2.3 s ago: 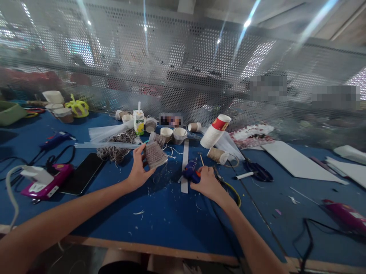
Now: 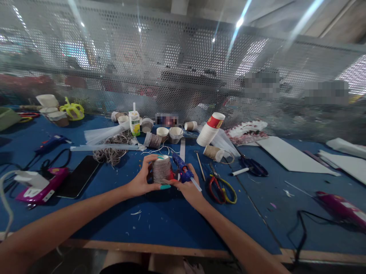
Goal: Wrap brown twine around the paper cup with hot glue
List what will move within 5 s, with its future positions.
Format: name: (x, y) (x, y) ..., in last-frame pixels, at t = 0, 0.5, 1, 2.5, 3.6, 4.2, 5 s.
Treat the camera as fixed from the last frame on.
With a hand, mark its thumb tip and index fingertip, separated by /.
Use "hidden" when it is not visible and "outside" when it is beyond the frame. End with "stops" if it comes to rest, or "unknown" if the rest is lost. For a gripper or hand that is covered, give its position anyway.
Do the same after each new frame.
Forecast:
twine-wrapped paper cup: (162, 170) (160, 169) (158, 162) (157, 163) (155, 164) (156, 164) (153, 159)
blue hot glue gun: (183, 169) (187, 167) (195, 166) (201, 161) (198, 162) (197, 164) (187, 178)
left hand: (164, 187)/(158, 159) (162, 185)/(157, 156) (158, 175)/(151, 152) (156, 176)/(149, 152) (156, 171)/(151, 153) (154, 174)/(153, 152) (154, 168)/(148, 147)
right hand: (169, 177)/(182, 174) (176, 171)/(182, 171) (182, 171)/(187, 170) (187, 161)/(194, 166) (185, 163)/(195, 177) (184, 167)/(191, 180) (175, 180)/(183, 185)

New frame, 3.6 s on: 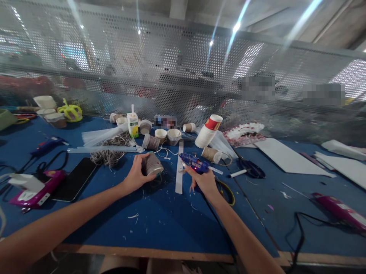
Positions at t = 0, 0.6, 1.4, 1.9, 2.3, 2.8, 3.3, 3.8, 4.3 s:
twine-wrapped paper cup: (153, 166) (154, 166) (150, 161) (150, 161) stops
blue hot glue gun: (196, 164) (194, 166) (185, 180) (182, 181) (182, 181) (175, 185) stops
left hand: (154, 173)/(149, 155) (152, 176)/(151, 153) (152, 170)/(146, 149) (153, 170)/(144, 149) stops
right hand: (183, 165)/(193, 179) (182, 169)/(189, 182) (173, 182)/(181, 187) (175, 181)/(181, 188) (173, 181)/(178, 187) (168, 186)/(173, 193) (167, 189)/(172, 194) (168, 189)/(174, 193) (170, 189)/(175, 193)

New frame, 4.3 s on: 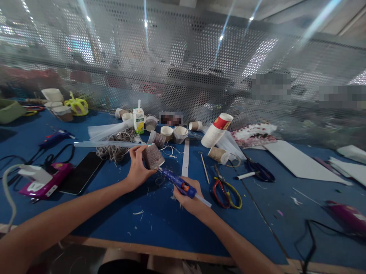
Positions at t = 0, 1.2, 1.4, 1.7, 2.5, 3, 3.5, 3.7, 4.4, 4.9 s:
twine-wrapped paper cup: (153, 157) (153, 156) (154, 155) (153, 155) (153, 156) (153, 156) (153, 158) (155, 160) (157, 164) (157, 164)
blue hot glue gun: (181, 184) (187, 181) (188, 181) (189, 183) (191, 180) (191, 172) (187, 175) (192, 171) stops
left hand: (155, 168)/(148, 147) (157, 165)/(146, 146) (157, 165)/(145, 146) (157, 165)/(145, 146) (158, 166)/(145, 147) (154, 165)/(145, 143) (153, 166)/(152, 142) (154, 168)/(154, 143) (155, 172)/(157, 148) (156, 173)/(157, 149)
right hand: (176, 188)/(181, 193) (180, 185)/(187, 190) (182, 183)/(189, 190) (181, 185)/(189, 192) (183, 183)/(189, 188) (184, 174)/(191, 179) (180, 177)/(185, 164) (169, 185)/(177, 180) (165, 187)/(169, 185) (161, 195)/(168, 199)

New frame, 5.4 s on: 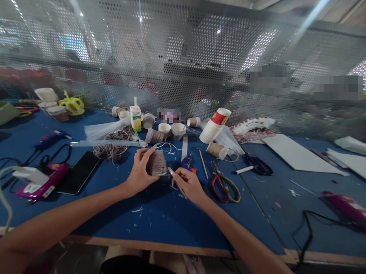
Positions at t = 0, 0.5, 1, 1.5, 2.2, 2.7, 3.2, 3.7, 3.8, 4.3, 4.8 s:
left hand: (156, 172)/(156, 147) (157, 173)/(157, 147) (157, 175)/(157, 149) (157, 173)/(157, 147) (160, 173)/(157, 147) (157, 172)/(157, 149) (157, 171)/(154, 147) (158, 170)/(158, 151) (157, 170)/(158, 152) (154, 162)/(154, 151) (156, 165)/(156, 151)
right hand: (171, 171)/(175, 180) (171, 172)/(175, 181) (172, 173)/(174, 180) (197, 168)/(195, 164) (180, 186)/(177, 190) (185, 183)/(182, 184) (191, 174)/(188, 177) unknown

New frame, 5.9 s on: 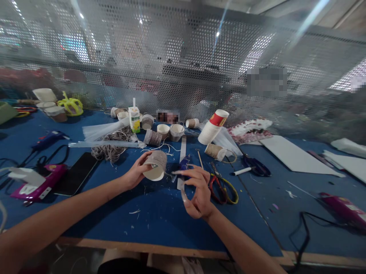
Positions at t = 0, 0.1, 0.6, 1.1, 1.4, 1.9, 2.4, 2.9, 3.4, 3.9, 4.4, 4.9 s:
twine-wrapped paper cup: (156, 165) (157, 166) (163, 170) (164, 171) (164, 173) (165, 172) (154, 157) (153, 155) (152, 155) (162, 167) (157, 161) (157, 162)
left hand: (154, 166)/(154, 153) (156, 168)/(155, 154) (163, 181)/(163, 157) (161, 187)/(161, 152) (158, 185)/(161, 155) (159, 185)/(160, 154) (153, 168)/(146, 145) (153, 168)/(143, 146) (153, 167)/(142, 146) (156, 177)/(160, 152) (153, 171)/(156, 149) (155, 172)/(158, 152)
right hand: (182, 193)/(184, 186) (175, 190)/(182, 177) (170, 182)/(181, 164) (170, 186)/(179, 166) (171, 185)/(176, 166) (173, 181)/(177, 164) (170, 191)/(169, 185) (167, 195)/(165, 191) (170, 186)/(168, 180) (170, 178)/(170, 171) (170, 183)/(167, 182) (195, 163)/(197, 162)

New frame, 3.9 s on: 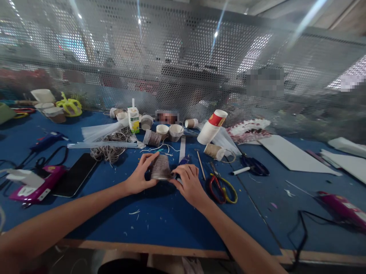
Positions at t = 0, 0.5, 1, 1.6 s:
twine-wrapped paper cup: (161, 167) (156, 161) (156, 163) (153, 155)
left hand: (156, 177)/(159, 152) (152, 172)/(155, 149) (154, 172)/(157, 152) (152, 164)/(146, 142)
right hand: (169, 178)/(170, 171) (169, 184)/(167, 182) (194, 163)/(196, 162) (182, 178)/(187, 169)

